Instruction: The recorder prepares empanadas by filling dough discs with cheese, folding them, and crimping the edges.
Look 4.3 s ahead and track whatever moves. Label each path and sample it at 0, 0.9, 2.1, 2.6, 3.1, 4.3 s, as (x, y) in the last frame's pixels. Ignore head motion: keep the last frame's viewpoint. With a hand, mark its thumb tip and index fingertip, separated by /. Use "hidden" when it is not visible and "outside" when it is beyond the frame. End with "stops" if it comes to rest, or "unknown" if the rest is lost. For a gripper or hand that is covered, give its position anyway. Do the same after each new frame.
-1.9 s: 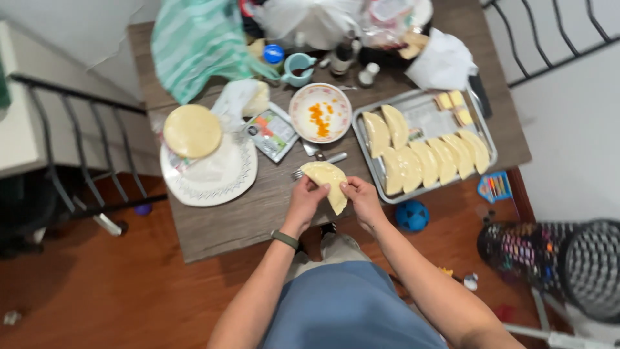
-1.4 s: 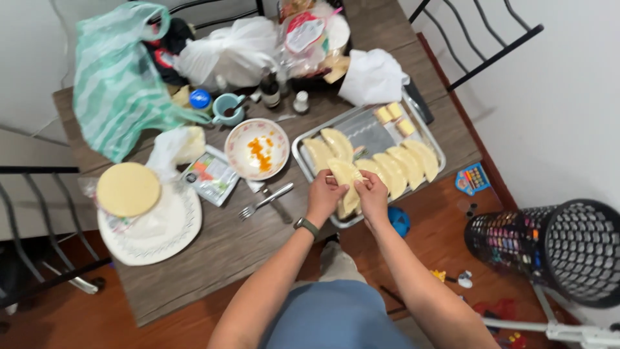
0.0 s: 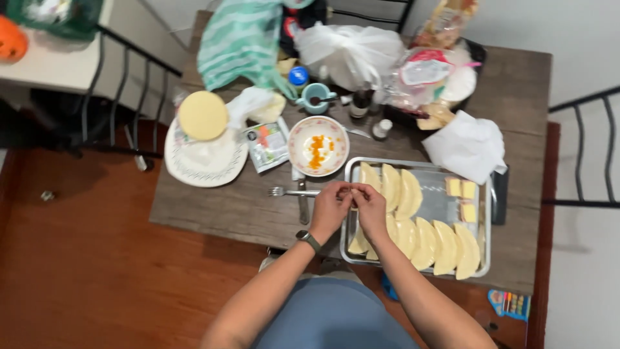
empanada dough disc: (202, 114) (202, 114) (197, 121) (193, 115) (182, 127) (261, 214)
left hand: (350, 194)/(349, 185) (185, 134)/(170, 113) (179, 140)/(167, 116) (181, 139)/(167, 115) (174, 142)/(141, 111) (235, 212)/(231, 196)
right hand: (355, 190)/(350, 186) (197, 141)/(201, 127) (196, 102)/(199, 100) (171, 114)/(176, 114) (162, 127)/(167, 124) (273, 216)/(281, 214)

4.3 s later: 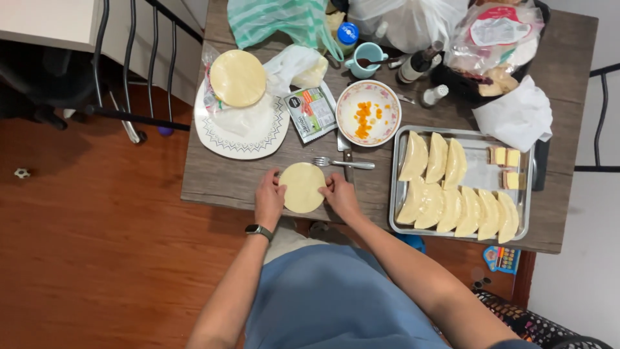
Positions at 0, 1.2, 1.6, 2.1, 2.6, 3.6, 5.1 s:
small translucent plastic bag: (293, 69) (293, 69) (293, 69) (293, 69) (293, 69) (294, 70) (281, 58)
left hand: (284, 187)/(277, 170) (300, 197)/(291, 172) (304, 197)/(291, 169) (300, 185)/(293, 163) (300, 130)/(296, 130) (309, 96)/(302, 85) (350, 187)/(355, 166)
right hand: (320, 189)/(327, 186) (322, 187)/(327, 171) (322, 184)/(327, 168) (322, 176)/(326, 169) (317, 161)/(320, 158) (319, 155)/(319, 154) (479, 171)/(483, 168)

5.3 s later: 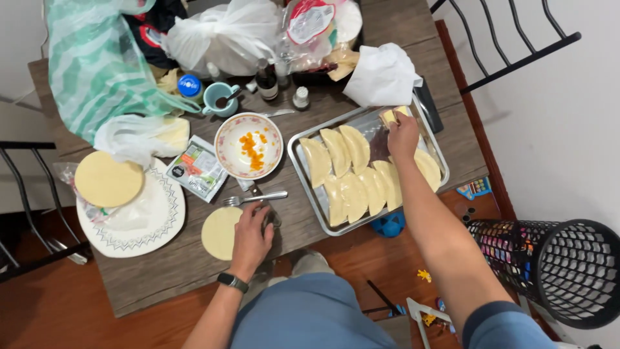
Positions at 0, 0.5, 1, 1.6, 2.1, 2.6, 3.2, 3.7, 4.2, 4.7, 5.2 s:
cheese and ham piece: (388, 118) (385, 114) (371, 137) (273, 224) (233, 250) (206, 273) (211, 284) (244, 247) (234, 223) (222, 219) (223, 219)
cheese and ham piece: hidden hidden hidden hidden hidden hidden hidden (229, 247) (222, 239) stops
left hand: (270, 226)/(268, 208) (270, 224)/(268, 209) (314, 192)/(312, 178) (261, 227)/(267, 221) (222, 248)/(231, 245) (190, 277)/(199, 267) (201, 279)/(212, 276) (224, 251)/(223, 248) (221, 242)/(212, 236) stops
right hand: (393, 122)/(397, 113) (386, 119)/(391, 112) (366, 142)/(377, 135) (274, 232)/(271, 210) (231, 260)/(228, 244) (207, 283)/(199, 266) (205, 308)/(206, 298) (238, 246)/(241, 240) (226, 226)/(226, 220) (220, 230)/(216, 214) (219, 231)/(216, 217)

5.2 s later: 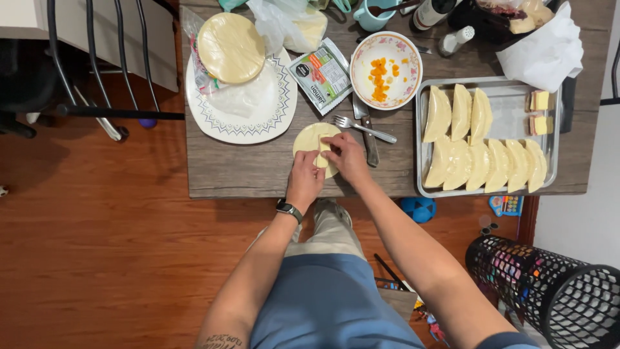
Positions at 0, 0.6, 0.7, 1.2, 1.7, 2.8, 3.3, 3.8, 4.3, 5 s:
empanada dough disc: (317, 148) (328, 155) (328, 156) (322, 152) (326, 159) (345, 152) (352, 151) (357, 158) stops
left hand: (323, 169)/(319, 152) (310, 156)/(304, 153) (311, 154)/(306, 154) (319, 155)/(318, 157) (326, 160)/(312, 134) (346, 163)/(335, 157) (342, 158)/(342, 146) (347, 165)/(349, 149) (358, 153)/(352, 148) (354, 147)/(349, 145)
right hand: (323, 154)/(325, 139) (347, 156)/(355, 149) (346, 154)/(352, 152) (325, 170)/(334, 153) (338, 175)/(338, 148) (362, 164)/(355, 146) (374, 141)/(367, 143) (365, 138)/(377, 148) (360, 138)/(370, 153) (370, 139)/(372, 149)

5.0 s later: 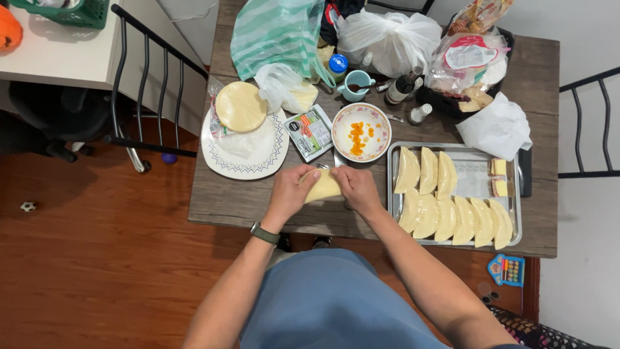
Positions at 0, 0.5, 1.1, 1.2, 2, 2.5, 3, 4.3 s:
empanada dough disc: (324, 185) (327, 184) (325, 190) (322, 184) (314, 194) (311, 187) (300, 178) (303, 182)
metal fork: (323, 167) (323, 167) (323, 167) (323, 167) (323, 167) (326, 163) (311, 188) (301, 202)
left hand: (318, 172)/(317, 172) (311, 187)/(315, 182) (317, 180)/(317, 178) (310, 175)/(309, 172) (307, 190)/(305, 184) (307, 181)/(306, 166) (316, 188)/(312, 192) (313, 199)/(304, 201)
right hand: (333, 169)/(337, 178) (339, 167)/(342, 178) (329, 173)/(330, 180) (331, 178)/(331, 186) (324, 209)/(327, 211) (335, 176)/(339, 172) (326, 197)/(328, 196) (333, 221)/(318, 206)

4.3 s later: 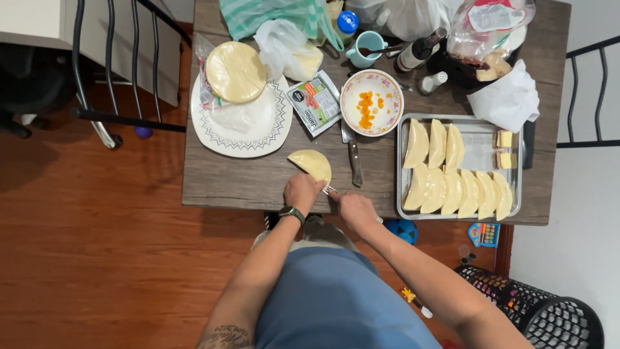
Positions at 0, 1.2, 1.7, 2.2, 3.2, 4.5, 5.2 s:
metal fork: (337, 196) (324, 182) (319, 177) (314, 170) (316, 165) (308, 163) (304, 159)
left hand: (325, 183)/(314, 185) (322, 176)/(308, 176) (319, 174)/(302, 166) (319, 166)/(300, 158) (320, 167)/(320, 153) (314, 173)/(323, 164) (314, 171)/(322, 161)
right hand: (347, 207)/(329, 190) (345, 190)/(332, 185) (341, 182)/(335, 183) (333, 182)/(335, 183) (349, 185)/(334, 178) (347, 180)/(334, 177) (339, 169)/(333, 169)

